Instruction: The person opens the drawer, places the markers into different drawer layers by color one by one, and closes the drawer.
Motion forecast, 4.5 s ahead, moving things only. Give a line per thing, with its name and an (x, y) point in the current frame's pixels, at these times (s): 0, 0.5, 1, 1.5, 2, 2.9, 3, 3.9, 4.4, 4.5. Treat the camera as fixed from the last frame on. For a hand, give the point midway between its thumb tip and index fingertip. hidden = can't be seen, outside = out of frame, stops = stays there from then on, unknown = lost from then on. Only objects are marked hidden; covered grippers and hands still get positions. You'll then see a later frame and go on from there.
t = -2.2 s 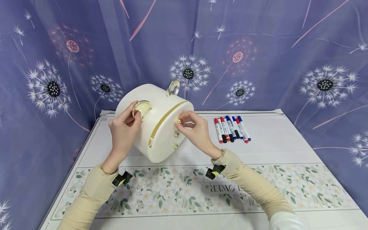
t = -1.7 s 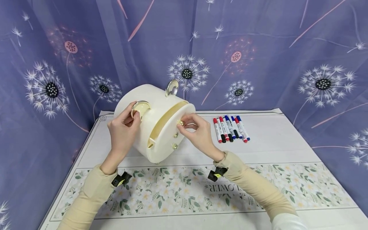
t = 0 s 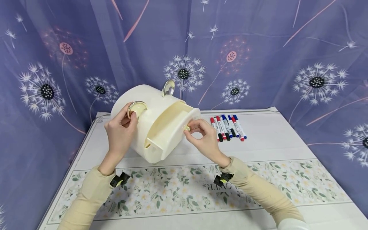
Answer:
right hand: (189, 129) (190, 129) (202, 121) (209, 117) (216, 114) (215, 130) (215, 132) (215, 136) stops

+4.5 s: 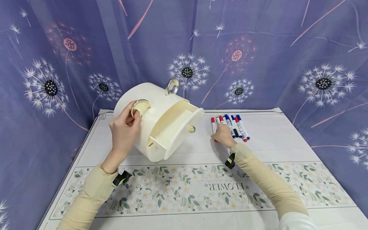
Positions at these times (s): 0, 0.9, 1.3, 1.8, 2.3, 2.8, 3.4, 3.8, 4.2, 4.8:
red-capped white marker: (214, 128) (213, 121) (214, 118) (214, 116) (214, 112) (212, 107) (211, 101) (207, 100) (203, 104) (192, 116)
right hand: (217, 136) (216, 128) (218, 126) (219, 125) (219, 121) (219, 115) (217, 109) (215, 107) (213, 106) (208, 106)

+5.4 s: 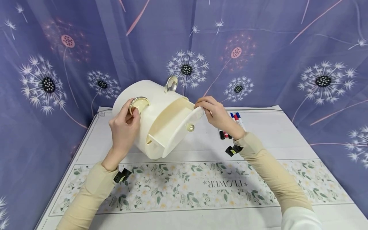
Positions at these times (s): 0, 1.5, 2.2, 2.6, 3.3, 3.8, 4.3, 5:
red-capped white marker: (226, 135) (226, 135) (226, 135) (226, 135) (223, 124) (221, 123) (221, 123) (221, 118)
black-capped white marker: (221, 134) (221, 134) (221, 134) (221, 134) (219, 127) (215, 127) stops
right hand: (201, 107) (212, 105) (218, 118) (226, 127) (226, 129) (224, 130) (224, 130) (224, 127)

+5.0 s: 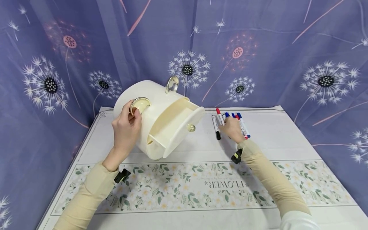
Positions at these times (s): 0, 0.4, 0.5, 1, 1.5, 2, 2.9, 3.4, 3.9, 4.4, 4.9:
red-capped white marker: (221, 119) (219, 117) (219, 116) (217, 115) (216, 111) (216, 109) (213, 107) (211, 103) (209, 102) (207, 101) (205, 101)
right hand: (225, 127) (223, 123) (223, 123) (223, 121) (223, 118) (222, 115) (220, 114) (219, 110) (217, 109) (215, 106) (214, 104)

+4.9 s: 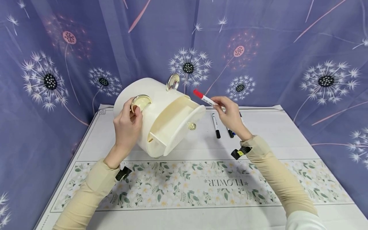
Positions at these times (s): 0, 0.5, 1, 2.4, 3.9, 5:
red-capped white marker: (206, 99) (197, 104) (191, 113) (181, 122) (178, 128) (178, 128)
right hand: (215, 102) (211, 102) (206, 105) (203, 105) (217, 107) (231, 113)

